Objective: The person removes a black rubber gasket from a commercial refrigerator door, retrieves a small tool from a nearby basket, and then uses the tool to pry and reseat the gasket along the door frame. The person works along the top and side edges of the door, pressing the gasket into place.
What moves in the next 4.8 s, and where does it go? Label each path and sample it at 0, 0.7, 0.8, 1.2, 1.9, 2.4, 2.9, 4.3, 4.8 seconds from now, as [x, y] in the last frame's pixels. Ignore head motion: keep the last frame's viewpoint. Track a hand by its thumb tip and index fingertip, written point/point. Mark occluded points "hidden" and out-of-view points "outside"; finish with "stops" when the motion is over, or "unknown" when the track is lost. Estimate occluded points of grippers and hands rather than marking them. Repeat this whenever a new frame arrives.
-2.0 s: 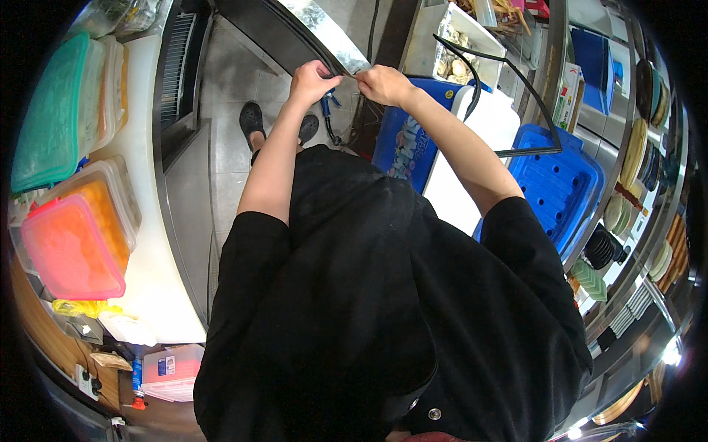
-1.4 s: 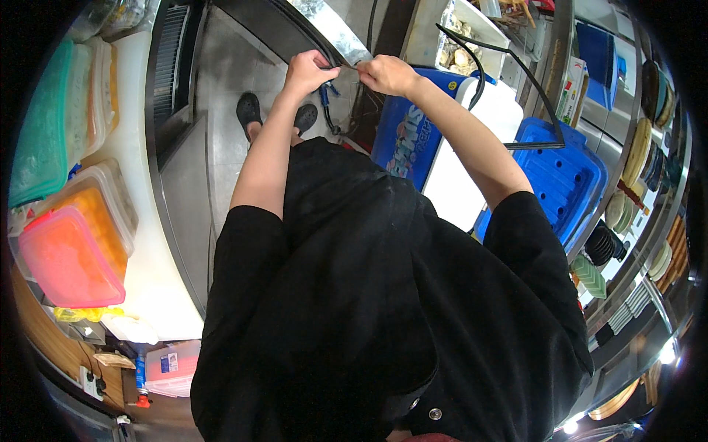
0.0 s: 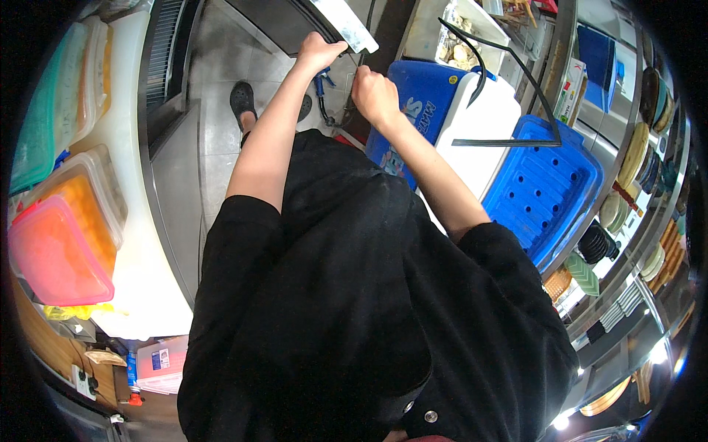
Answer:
stainless steel refrigerator door: [301, 18] [298, 5] [300, 5] [312, 2] outside outside outside outside outside
small gold spoon: [362, 60] [380, 64] [382, 65] [392, 68] [343, 64] [356, 46] [362, 43] [377, 60] [363, 50]
left hand: [345, 45]/[329, 47] [353, 51]/[330, 46] [355, 49]/[333, 44] [334, 51]/[320, 35] [371, 30]/[364, 15] [384, 6]/outside [362, 26]/[360, 31] [361, 32]/[350, 34] [364, 29]/[351, 20]
right hand: [359, 78]/[364, 80] [344, 102]/[345, 98] [357, 103]/[357, 100] [377, 70]/[363, 81] [353, 51]/[347, 49] [367, 37]/[361, 32] [369, 34]/[368, 33] [372, 72]/[367, 62] [364, 59]/[357, 55]

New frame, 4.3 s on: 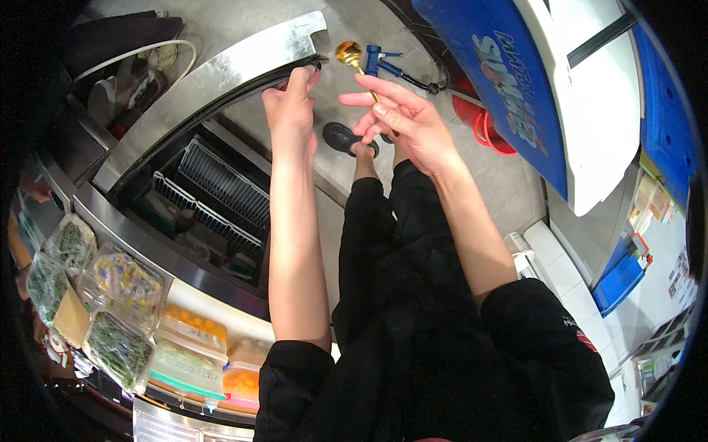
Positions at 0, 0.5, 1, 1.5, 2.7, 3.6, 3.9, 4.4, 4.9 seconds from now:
stainless steel refrigerator door: [205, 88] [202, 76] [192, 82] [193, 84] [190, 83] [191, 87] stops
small gold spoon: [363, 75] [342, 69] [322, 49] [320, 47] [317, 46] [320, 45] [312, 51] [320, 44] [322, 51]
left hand: [308, 63]/[310, 67] [295, 75]/[277, 78] [296, 41]/outside [300, 42]/outside [294, 43]/outside [295, 47]/outside [288, 48]/[286, 3] stops
right hand: [375, 102]/[358, 89] [355, 82]/[345, 79] [332, 50]/[317, 70] [321, 49]/[314, 71] [314, 38]/[324, 57] [319, 39]/[331, 52] [314, 46]/[322, 71] [319, 45]/[326, 50] [326, 48]/[334, 64]

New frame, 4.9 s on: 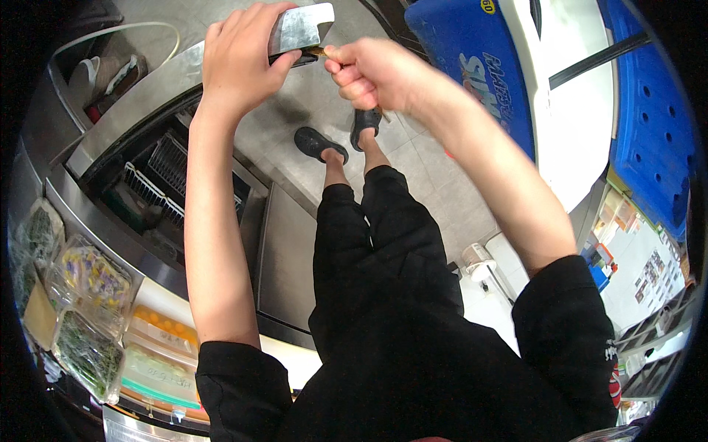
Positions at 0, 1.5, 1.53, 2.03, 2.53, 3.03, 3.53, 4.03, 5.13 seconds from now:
stainless steel refrigerator door: [188, 75] [195, 69] [195, 69] [194, 67] [194, 69] [193, 67] [282, 33] [302, 36] [301, 54]
small gold spoon: [323, 53] [329, 61] [329, 61] [322, 54] [328, 54] [333, 56] [343, 75] [318, 68] [327, 71]
left hand: [295, 49]/[302, 3] [290, 48]/[304, 22] [291, 48]/[304, 20] [302, 50]/[305, 11] [303, 54]/[299, 18] [305, 50]/[296, 9] [308, 43]/outside [311, 63]/[292, 4] [316, 75]/[293, 13]
right hand: [327, 51]/[333, 67] [332, 57]/[330, 85] [333, 58]/[331, 85] [324, 53]/[320, 79] [331, 52]/[333, 68] [335, 49]/[337, 70] [342, 53]/[342, 75] [319, 57]/[323, 83] [321, 63]/[340, 82]

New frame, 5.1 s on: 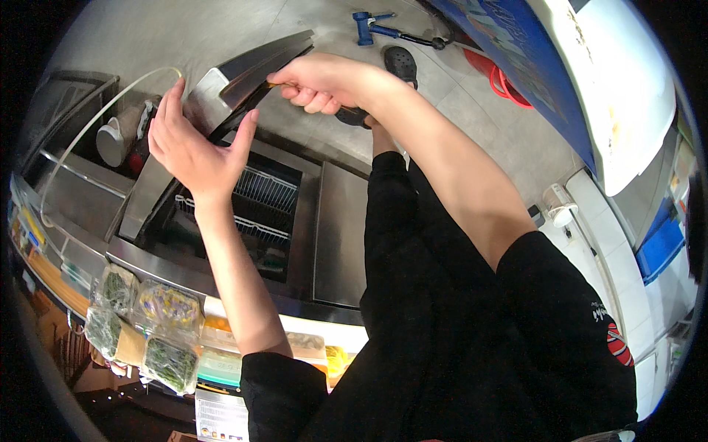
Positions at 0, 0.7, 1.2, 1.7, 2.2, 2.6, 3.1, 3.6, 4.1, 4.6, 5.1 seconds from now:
stainless steel refrigerator door: [221, 105] [178, 168] [177, 154] [175, 151] [171, 150] [173, 148] [172, 144] [173, 143] [169, 148] [166, 146] [156, 139]
small gold spoon: [277, 85] [222, 75] [279, 19] [267, 122] [251, 106] [241, 89] [233, 102] [208, 99] [191, 113] [253, 60] [230, 30]
left hand: [255, 108]/[183, 81] [221, 138]/[228, 129] [214, 125]/[221, 116] [208, 122]/[219, 114] [208, 122]/[217, 111] [212, 121]/[222, 110] [206, 105]/[213, 108] [211, 101]/[213, 111] [218, 100]/[216, 107] [196, 106]/[209, 104] [189, 104]/[199, 103]
right hand: [267, 79]/[295, 90] [210, 88]/[231, 80] [265, 33]/[282, 48] [281, 101]/[282, 115] [265, 105]/[246, 99] [265, 77]/[237, 82] [264, 105]/[260, 97] [213, 92]/[224, 81] [189, 106]/[197, 87] [279, 75]/[287, 73] [239, 49]/[269, 53]

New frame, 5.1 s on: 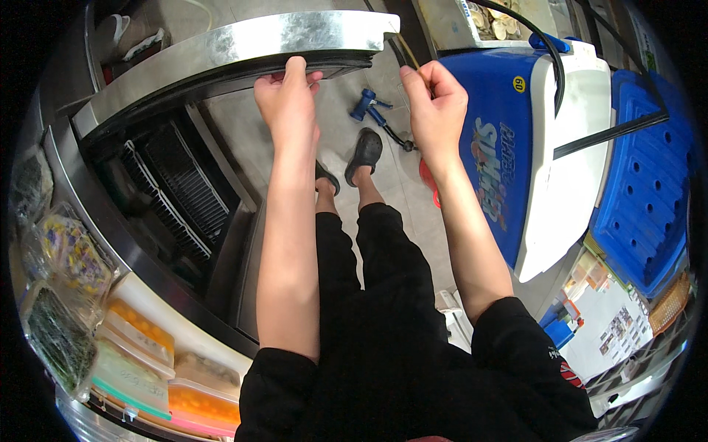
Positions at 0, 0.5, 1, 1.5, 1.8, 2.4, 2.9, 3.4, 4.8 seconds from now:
stainless steel refrigerator door: [230, 53] [235, 54] [281, 42] [279, 52] [237, 37] [249, 44] [250, 47] [247, 52] [241, 51]
small gold spoon: [412, 57] [385, 10] [369, 30] [360, 43] [357, 48] [345, 52] [347, 52] hidden [331, 89]
left hand: [300, 59]/[292, 65] [297, 65]/[291, 69] [347, 75]/[310, 68] [341, 68]/[320, 69] [308, 76]/[310, 74] [308, 79]/[324, 76] [308, 79]/[328, 77] [307, 81]/[325, 75] [294, 86]/[312, 85]
right hand: [404, 73]/[413, 92] [365, 13]/[369, 14] outside/[366, 13] [378, 23]/[364, 3] [344, 58]/[347, 45] [335, 63]/[338, 50] [339, 62]/[339, 51] [338, 64]/[339, 52] [335, 95]/[334, 91]

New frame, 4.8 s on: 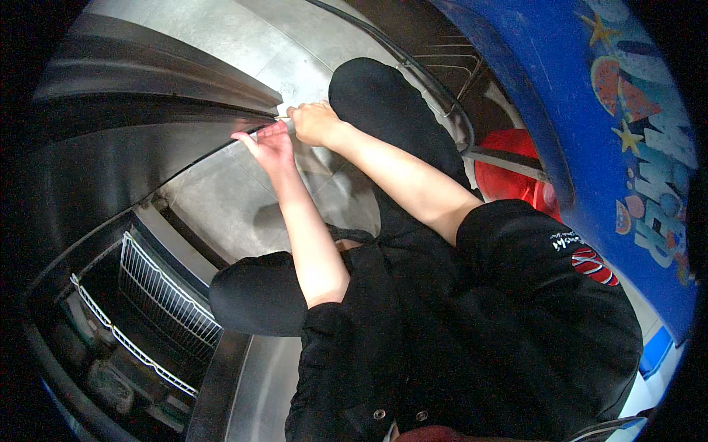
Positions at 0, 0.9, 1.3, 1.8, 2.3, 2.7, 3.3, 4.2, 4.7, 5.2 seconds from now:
stainless steel refrigerator door: [133, 127] [134, 146] [133, 145] [138, 142] [140, 144] [135, 142] [139, 147] [142, 152] [143, 136] [129, 136]
small gold spoon: [285, 118] [307, 122] [305, 125] [305, 126] [300, 129] [299, 128] [297, 131] [300, 143] [285, 124] [295, 120]
left hand: [228, 138]/[259, 124] [228, 154]/[254, 124] [229, 146]/[248, 125] [229, 148]/[247, 120] [233, 148]/[253, 120] [234, 147]/[259, 122] [234, 150]/[262, 124] [233, 154]/[260, 133] [266, 132]/[268, 131] [270, 126]/[268, 125]
right hand: [294, 123]/[294, 119] [271, 143]/[291, 135] [270, 141]/[289, 135] [284, 130]/[293, 127] [284, 135]/[287, 131] [274, 141]/[289, 135] [273, 143]/[289, 136] [269, 150]/[287, 149] [283, 134]/[285, 129] [277, 131]/[284, 118]

